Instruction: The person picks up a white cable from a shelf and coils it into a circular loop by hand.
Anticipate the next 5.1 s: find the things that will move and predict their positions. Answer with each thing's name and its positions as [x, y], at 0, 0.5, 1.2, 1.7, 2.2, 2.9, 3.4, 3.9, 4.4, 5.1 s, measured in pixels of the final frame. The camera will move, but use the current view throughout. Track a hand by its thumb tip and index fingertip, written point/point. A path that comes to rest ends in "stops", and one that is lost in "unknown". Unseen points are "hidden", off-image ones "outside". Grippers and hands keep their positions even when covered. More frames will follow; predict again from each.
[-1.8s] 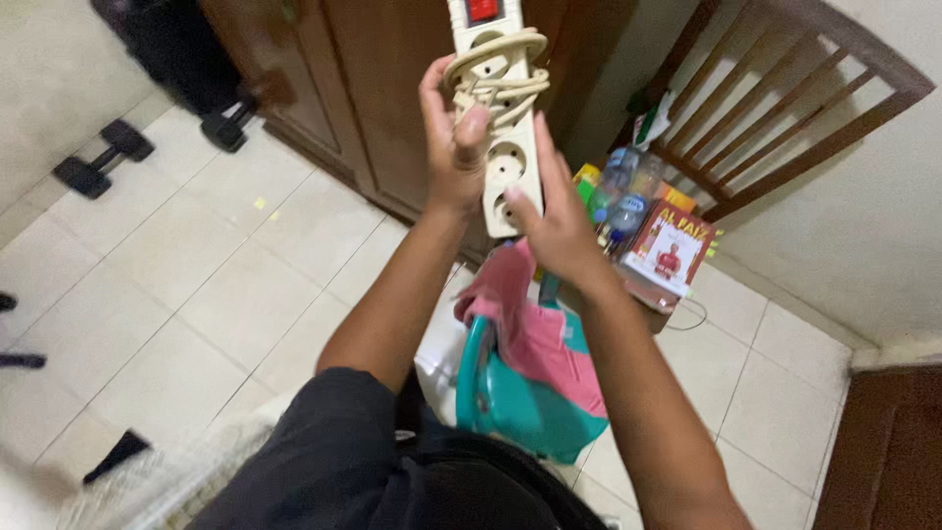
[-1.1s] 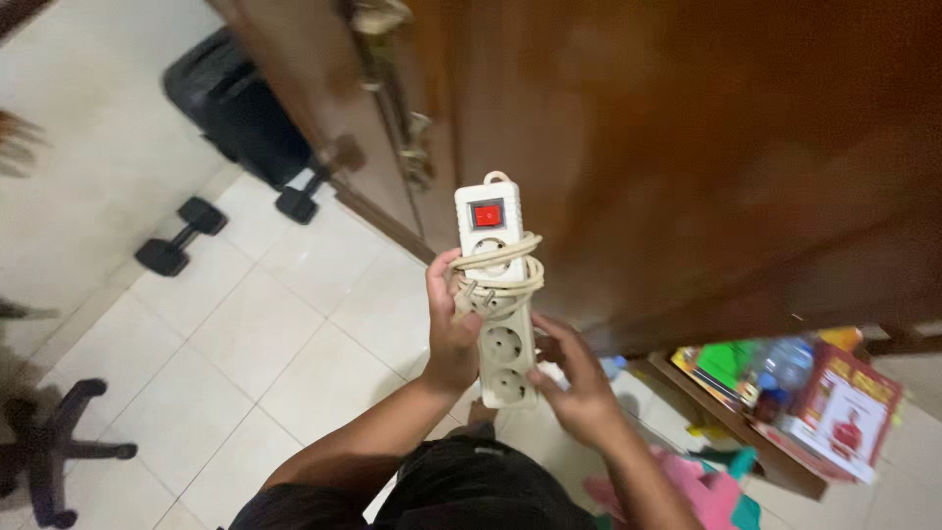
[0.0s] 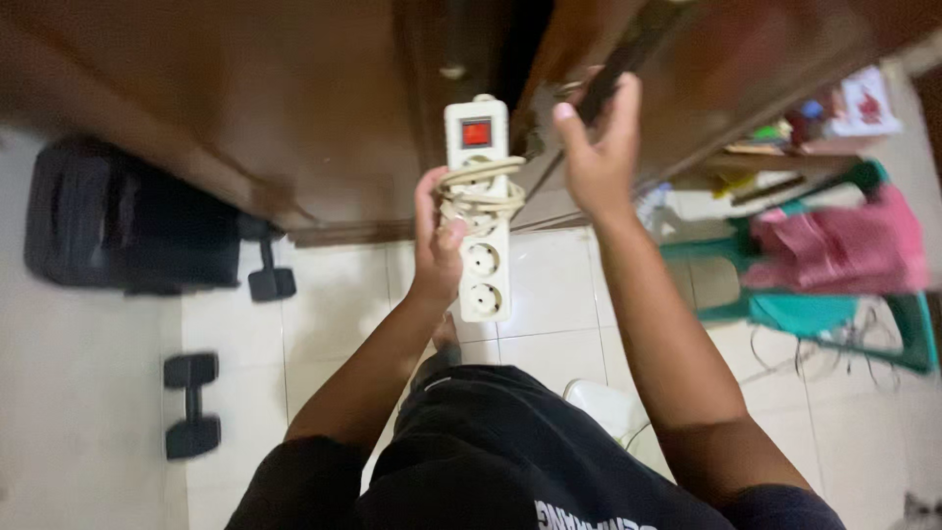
white power strip with wrapped cord: [480, 209] [491, 199] [460, 249] [464, 262] [421, 288] [422, 68] hidden hidden hidden hidden
wooden wardrobe door with inner mirror: [684, 81] [695, 113] [733, 212] [710, 212] [710, 212] [710, 212] [710, 212] [710, 212] [710, 212] [639, 231]
left hand: [463, 227]/[452, 174] [467, 202]/[459, 165] [439, 246]/[433, 208] [443, 262]/[435, 219] [408, 293]/[387, 263] [410, 47]/[417, 26] outside outside [441, 153]/[438, 117] [557, 256]/[578, 216]
right hand: [562, 108]/[591, 74] [726, 147]/[825, 130] [852, 285]/[895, 273] [621, 300]/[638, 264] [431, 334]/[430, 297] [420, 106]/[426, 97] outside outside [592, 233]/[607, 225] [656, 386]/[669, 378]

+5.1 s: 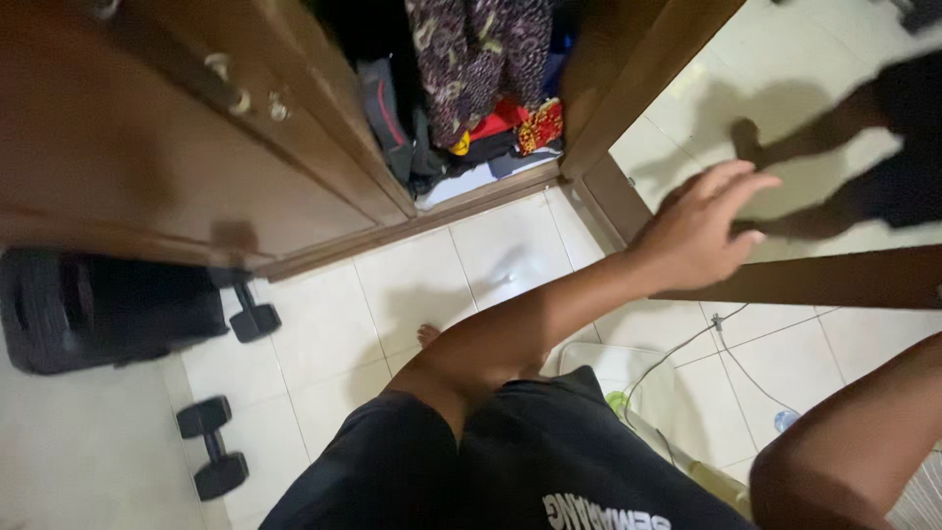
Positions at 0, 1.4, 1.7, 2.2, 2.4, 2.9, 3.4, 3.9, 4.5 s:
wooden wardrobe door with inner mirror: [780, 155] [587, 0] [606, 56] [835, 300] stops
left hand: [757, 237]/[773, 178] outside [545, 25]/[531, 12] [706, 439]/[713, 391] [824, 503]/[835, 453] outside outside outside outside

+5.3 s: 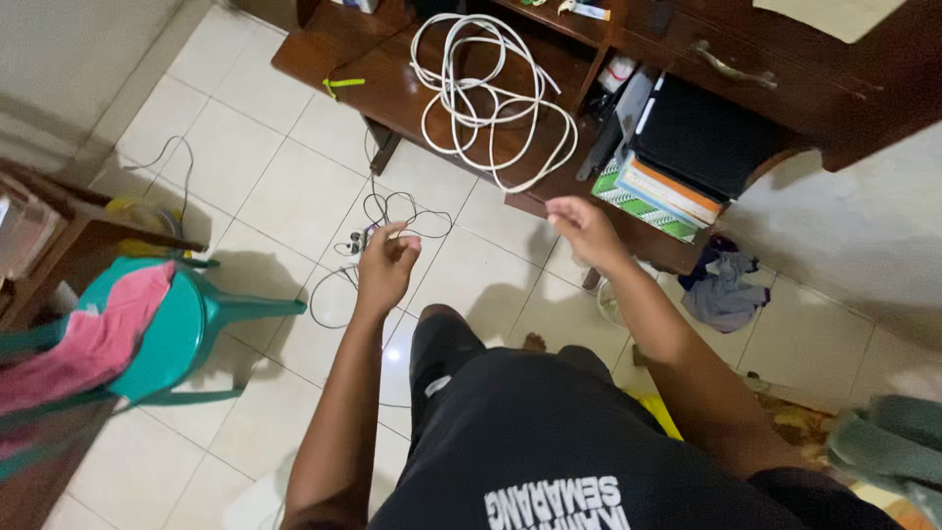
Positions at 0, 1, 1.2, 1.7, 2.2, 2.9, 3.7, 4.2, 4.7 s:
long white cable: [490, 100] [515, 138] [517, 129] [506, 104] [507, 110] [496, 63] [499, 76] [502, 58] [516, 64]
left hand: [415, 243]/[403, 225] [481, 93]/[467, 66] [469, 79]/[469, 60] [432, 66]/[432, 64] [412, 57]/[422, 68] [375, 35]/[378, 43] [394, 60]/[395, 52] [359, 43]/[366, 34] [341, 56]/[348, 58]
right hand: [554, 220]/[551, 205] [499, 110]/[508, 103] [504, 81]/[511, 83] [493, 75]/[503, 70] [504, 86]/[515, 84] [528, 45]/[532, 48] [502, 35]/[508, 32] [556, 14]/outside [603, 36]/[610, 31]

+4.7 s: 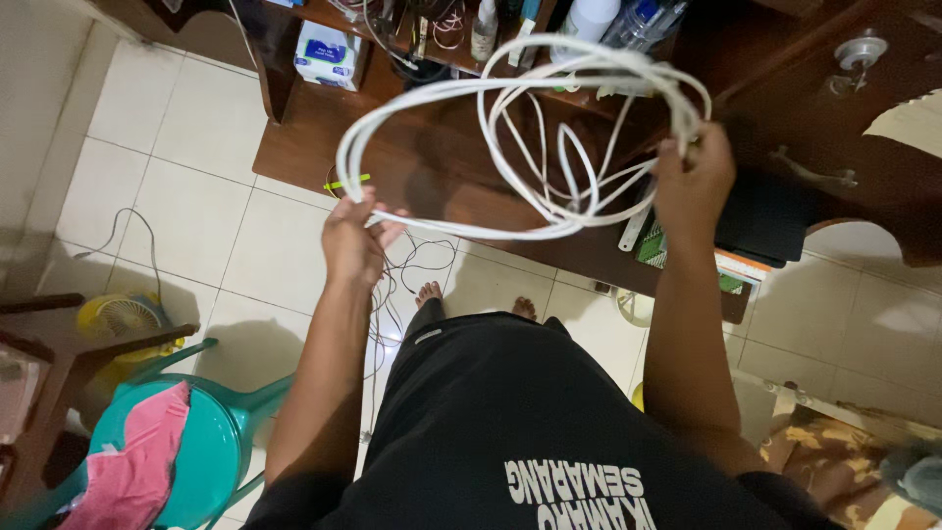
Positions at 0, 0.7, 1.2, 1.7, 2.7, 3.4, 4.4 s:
long white cable: [545, 140] [540, 169] [529, 148] [548, 146] [551, 188] [574, 175] [577, 184]
left hand: [366, 194]/[371, 190] [426, 214]/[435, 191] [369, 171]/[373, 153] [309, 157]/[321, 150] [453, 189]/[438, 179] [484, 207]/[503, 174] [404, 160]/[409, 144]
right hand: [673, 143]/[681, 137] [630, 150]/[633, 145] [631, 148]/[635, 133] [670, 148]/[673, 145] [606, 167]/[602, 164] [650, 167]/[648, 169] [663, 159]/[666, 158]

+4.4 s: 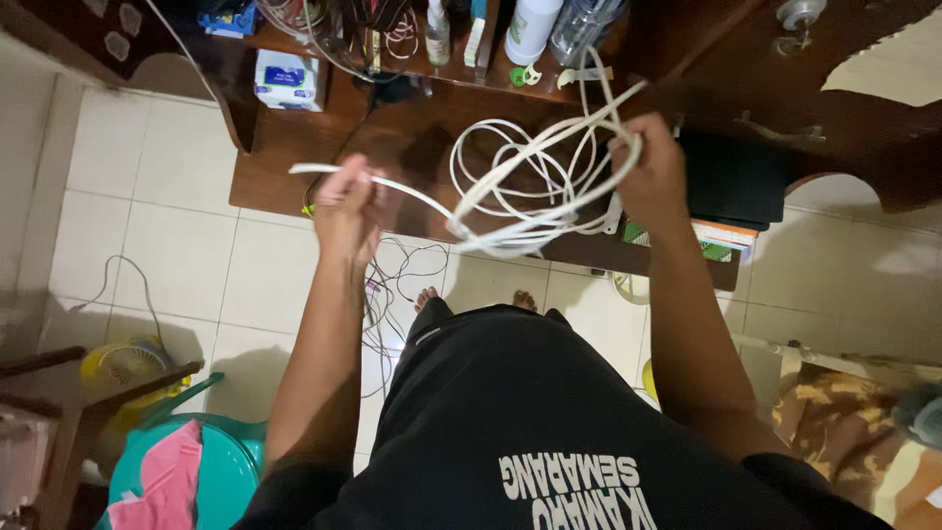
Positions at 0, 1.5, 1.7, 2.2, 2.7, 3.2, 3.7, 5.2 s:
long white cable: [537, 177] [517, 155] [522, 147] [503, 139] [522, 133] [511, 136] [455, 145] [534, 152]
left hand: [362, 174]/[366, 156] [424, 165]/[409, 141] [325, 144]/[325, 140] [480, 195]/[439, 143] [496, 155]/[478, 137] [480, 177]/[452, 120] [488, 194]/[480, 156] [403, 176]/[413, 183]
right hand: [618, 142]/[622, 141] [527, 119]/[534, 106] [549, 103]/[550, 88] [566, 80]/[573, 73] [616, 78]/[614, 71] [591, 85]/[599, 82] [503, 99]/[509, 91] [568, 110]/[568, 97]

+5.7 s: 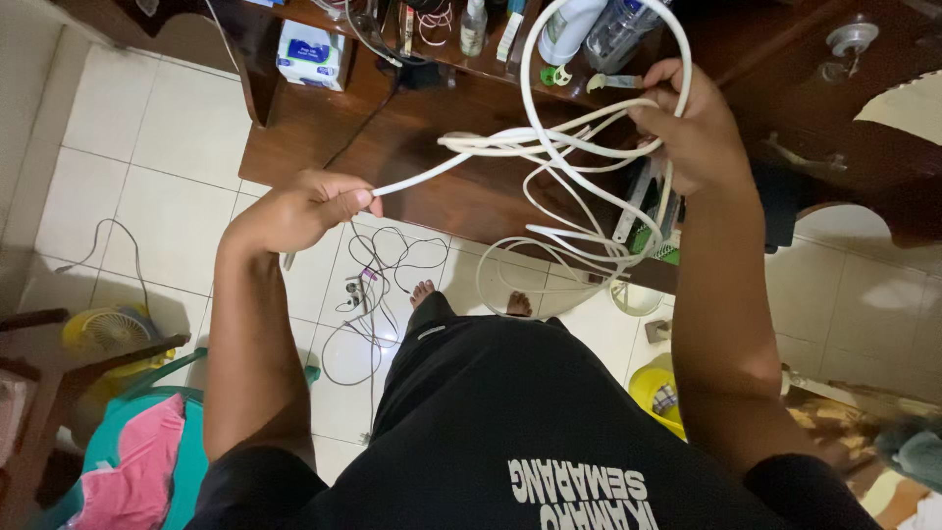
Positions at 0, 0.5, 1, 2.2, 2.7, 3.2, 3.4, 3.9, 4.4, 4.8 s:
long white cable: [581, 155] [556, 137] [589, 144] [631, 139] [630, 166] [570, 145] [572, 138] [570, 135] [587, 138] [608, 138]
left hand: [372, 199]/[379, 214] [446, 126]/[452, 136] [325, 173]/[337, 192] [400, 178]/[397, 182] [174, 198]/[175, 191] [433, 185]/[447, 175] [464, 216]/[473, 200] [463, 223]/[470, 208] [394, 137]/[401, 131] [336, 187]/[280, 151]
right hand: [633, 112]/[646, 83] [647, 71]/[645, 72] [711, 58]/[710, 68] [787, 69]/[786, 75] [768, 102]/[763, 108] [647, 86]/[640, 99] [644, 76]/[639, 91] [649, 72]/[645, 87] [664, 67]/[662, 84] [711, 67]/[710, 71]

